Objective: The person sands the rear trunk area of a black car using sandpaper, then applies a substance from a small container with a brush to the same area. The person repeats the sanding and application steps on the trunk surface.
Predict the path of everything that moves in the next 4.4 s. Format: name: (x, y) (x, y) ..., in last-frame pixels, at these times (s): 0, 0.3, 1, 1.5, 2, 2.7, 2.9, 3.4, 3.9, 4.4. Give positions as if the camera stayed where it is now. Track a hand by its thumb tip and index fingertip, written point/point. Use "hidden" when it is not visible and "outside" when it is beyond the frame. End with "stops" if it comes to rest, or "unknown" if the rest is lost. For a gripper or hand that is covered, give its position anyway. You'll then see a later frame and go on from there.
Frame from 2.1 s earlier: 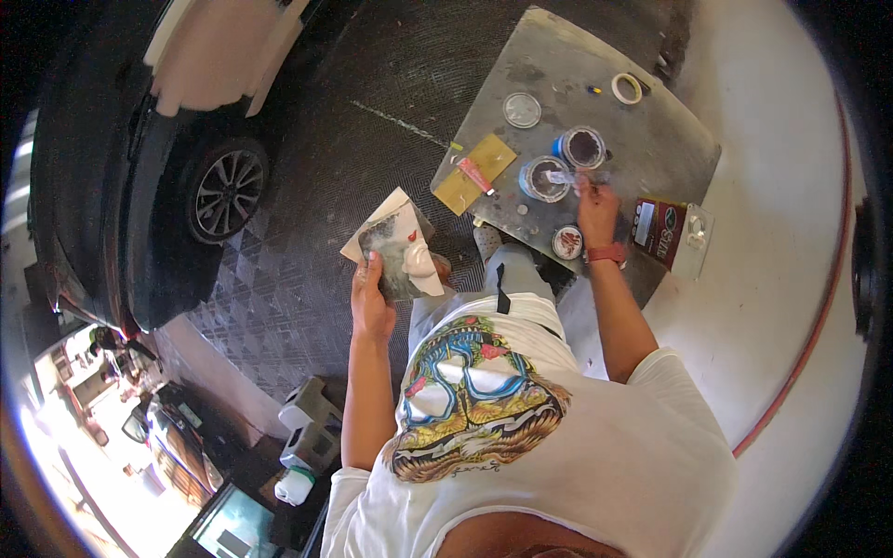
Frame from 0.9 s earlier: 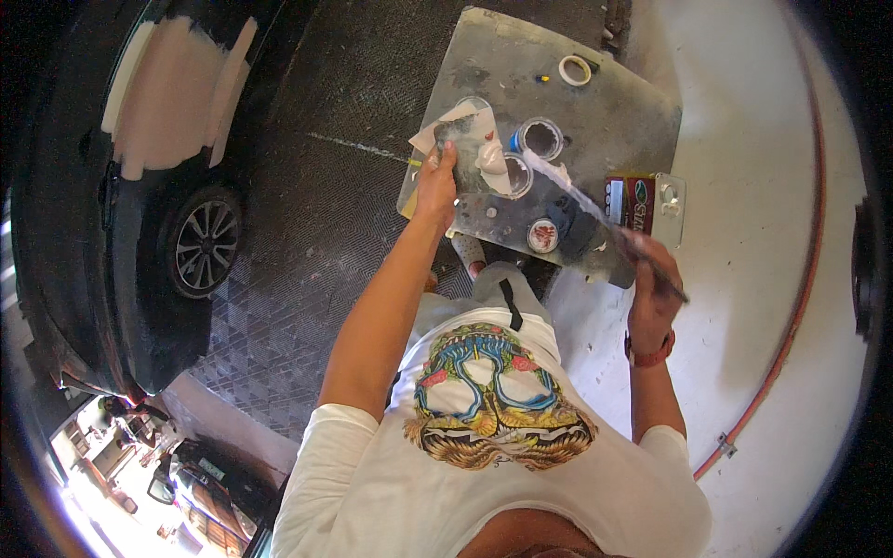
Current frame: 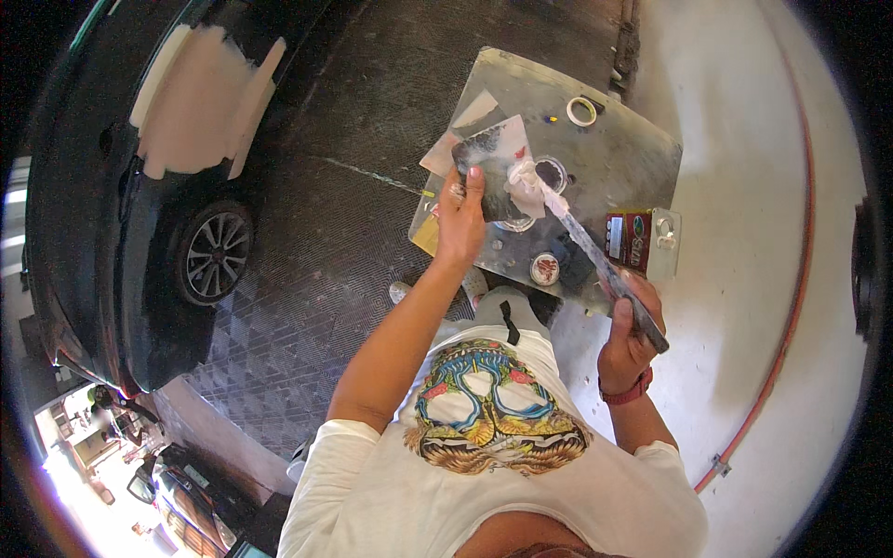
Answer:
metal mixing plate with a blob of filler: (497, 170) (495, 182) (383, 252) (285, 328) (251, 378) (219, 431) (207, 427) (189, 440) (191, 450) (192, 471)
flat metal filler spreader: (458, 133) (457, 142) (427, 171) (304, 313) (223, 360) (207, 398) (169, 414) (173, 437) (164, 442) (172, 469)
long metal stirring stick: (601, 262) (578, 233) hidden hidden hidden hidden hidden hidden hidden hidden
left hand: (474, 165)/(483, 154) (465, 178)/(479, 166) (346, 265)/(370, 238) (273, 349)/(271, 342) (239, 397)/(241, 383) (218, 444)/(217, 430) (200, 441)/(210, 433) (189, 448)/(190, 445) (190, 459)/(195, 455) (192, 482)/(201, 480)
right hand: (625, 305)/(625, 280) (581, 241)/(581, 232) (425, 184)/(422, 146) (338, 324)/(315, 348) (244, 358)/(215, 370) (199, 398)/(195, 394) (180, 406)/(175, 420) (172, 421)/(172, 441) (165, 434)/(172, 449) (172, 462)/(177, 474)

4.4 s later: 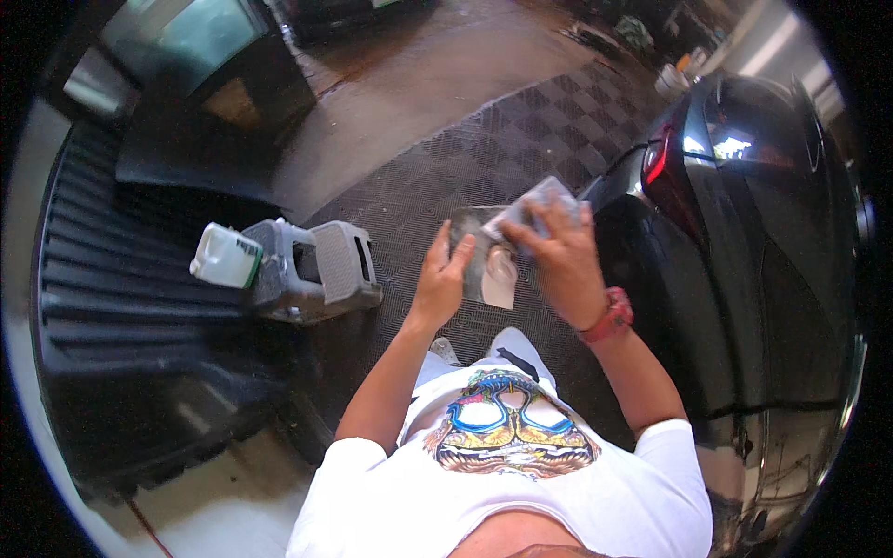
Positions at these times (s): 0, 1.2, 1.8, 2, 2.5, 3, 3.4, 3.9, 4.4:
metal mixing plate with a blob of filler: (484, 257) (504, 43) (478, 0) outside outside (570, 0) outside outside outside
flat metal filler spreader: (532, 216) (553, 63) outside outside outside outside outside outside outside
left hand: (462, 235)/(443, 221) (489, 32)/(495, 37) outside outside outside outside outside outside outside
right hand: (546, 249)/(513, 227) (558, 57)/(558, 58) (499, 3)/outside (498, 3)/outside outside (599, 5)/outside outside outside outside/(627, 2)

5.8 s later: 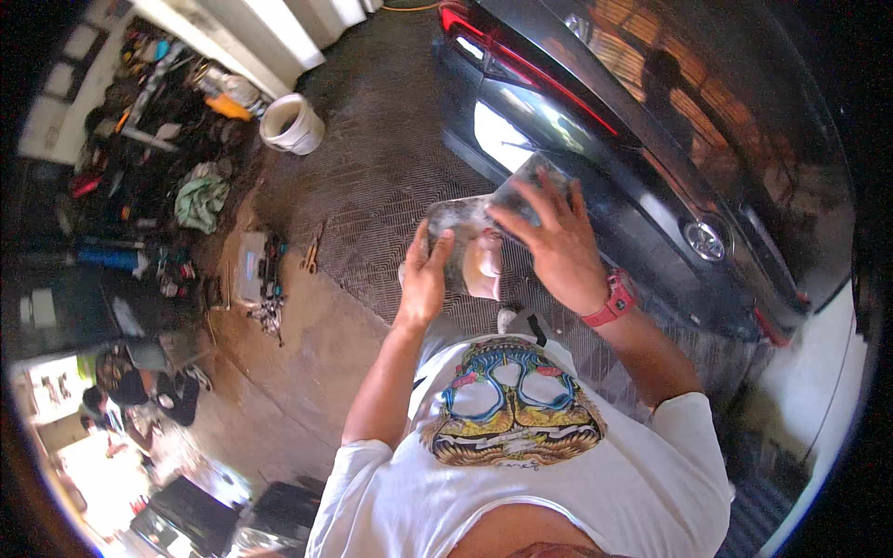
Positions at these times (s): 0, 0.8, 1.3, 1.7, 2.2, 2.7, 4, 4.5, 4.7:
metal mixing plate with a blob of filler: (466, 248) (397, 242) (357, 306) (331, 322) (333, 281) (378, 263) (413, 226) (422, 214) (431, 210)
flat metal filler spreader: (532, 197) (486, 269) (456, 350) (446, 350) (469, 273) (478, 192) (531, 176) (478, 287) (473, 277)
left hand: (435, 227)/(420, 218) (384, 228)/(394, 226) (349, 297)/(359, 301) (326, 310)/(336, 318) (332, 267)/(342, 272) (376, 250)/(382, 251) (410, 216)/(420, 211) (420, 204)/(430, 204) (427, 201)/(437, 202)
right hand: (532, 239)/(499, 210) (474, 291)/(483, 274) (454, 353)/(454, 357) (444, 355)/(436, 366) (471, 286)/(475, 284) (490, 201)/(492, 194) (519, 182)/(530, 179) (483, 294)/(486, 285) (478, 288)/(484, 282)

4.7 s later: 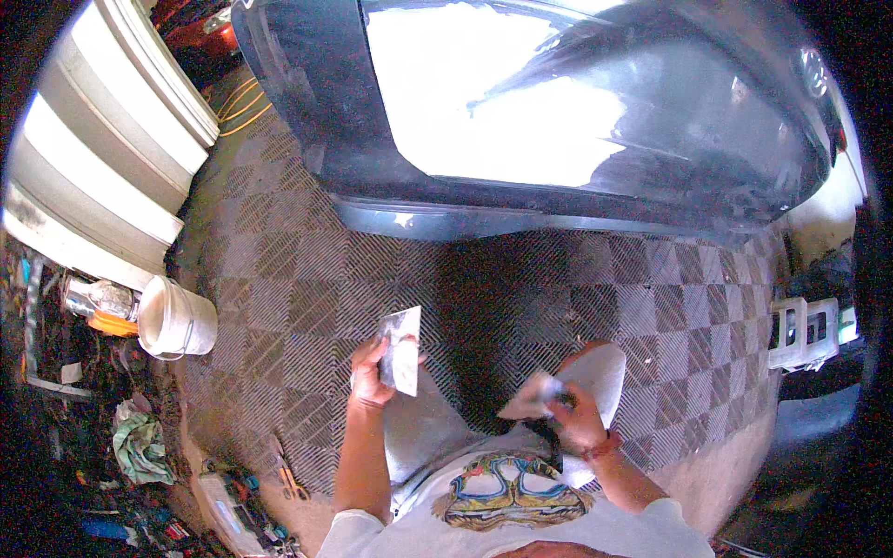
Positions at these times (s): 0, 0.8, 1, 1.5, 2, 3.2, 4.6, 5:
metal mixing plate with a blob of filler: (400, 349) (448, 330) (423, 330) (394, 360) (397, 368) stops
flat metal filler spreader: (533, 398) (494, 354) (492, 356) (525, 269) (568, 139) (540, 135) (592, 152) (583, 138)
left hand: (384, 339)/(401, 330) (432, 333)/(415, 318) (405, 332)/(403, 318) (380, 357)/(378, 342) (382, 363)/(383, 345) (386, 364)/(388, 347) (385, 367)/(377, 347) (385, 367)/(386, 352)
right hand: (553, 407)/(553, 392) (495, 386)/(467, 375) (500, 393)/(467, 381) (547, 283)/(548, 257) (573, 168)/(583, 152) (537, 162)/(554, 151) (593, 175)/(607, 158) (582, 161)/(597, 147)

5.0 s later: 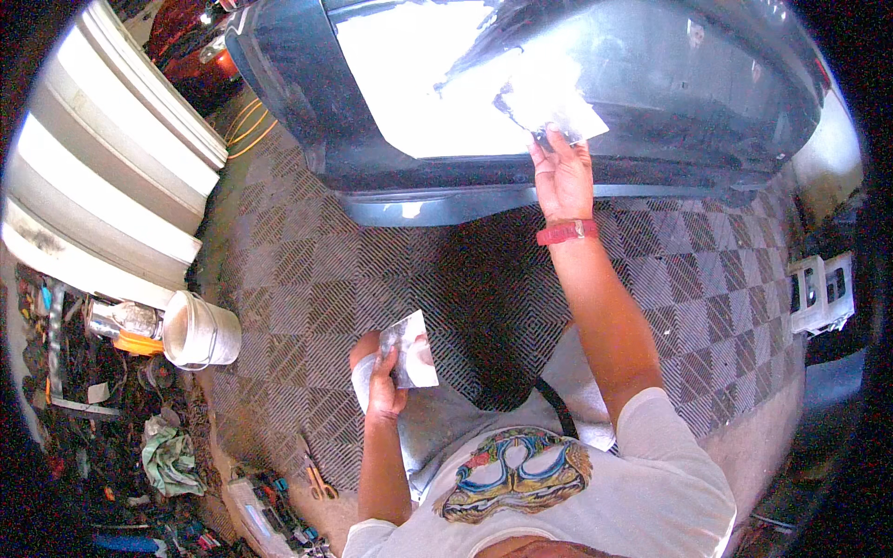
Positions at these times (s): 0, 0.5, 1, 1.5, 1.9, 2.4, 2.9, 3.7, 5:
metal mixing plate with a blob of filler: (409, 350) (409, 350) (407, 351) (415, 346) (433, 331) (427, 312) (413, 335) (416, 359) (416, 359)
flat metal filler spreader: (551, 106) (535, 110) (522, 305) (536, 347) (528, 331) (511, 325) (516, 262) (513, 69) (456, 233)
left hand: (394, 348)/(397, 335) (394, 348)/(400, 336) (393, 349)/(397, 336) (400, 342)/(409, 327) (428, 325)/(439, 309) (410, 317)/(404, 308) (396, 334)/(397, 324) (401, 356)/(408, 343) (401, 356)/(408, 344)
right hand: (554, 127)/(567, 112) (535, 128)/(551, 114) (541, 309)/(534, 296) (550, 347)/(553, 330) (528, 328)/(528, 310) (512, 357)/(480, 351) (530, 285)/(509, 254) (518, 77)/(524, 59) (475, 219)/(464, 206)

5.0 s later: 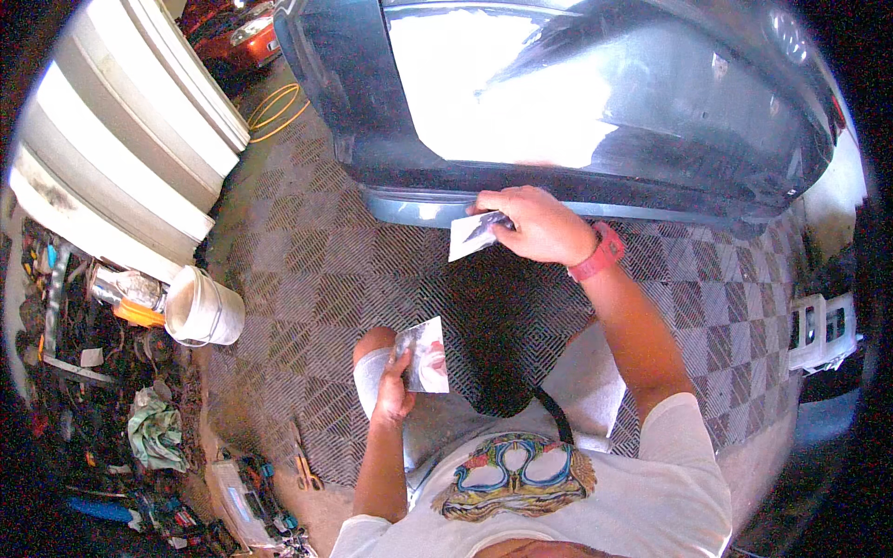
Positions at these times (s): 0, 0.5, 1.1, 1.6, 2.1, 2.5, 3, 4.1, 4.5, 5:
metal mixing plate with a blob of filler: (421, 356) (435, 354) (451, 309) (470, 311) (462, 304) (445, 305) (457, 311) (459, 309) (466, 312) (478, 309)
flat metal filler spreader: (479, 233) (517, 327) (503, 334) (537, 282) (532, 300) (506, 327) (516, 288) (512, 327) (546, 317) (519, 307)
left hand: (408, 351)/(415, 340) (420, 344)/(430, 332) (435, 312)/(419, 304) (451, 303)/(440, 293) (446, 300)/(439, 289) (424, 304)/(422, 294) (438, 310)/(432, 298) (440, 307)/(440, 295) (448, 307)/(454, 292) (462, 306)/(454, 294)
right hand: (498, 221)/(489, 208) (521, 311)/(515, 294) (500, 364)/(478, 354) (542, 306)/(521, 285) (536, 319)/(515, 296) (510, 352)/(484, 345) (523, 324)/(499, 307) (521, 340)/(511, 308) (549, 316)/(541, 295) (522, 336)/(502, 320)

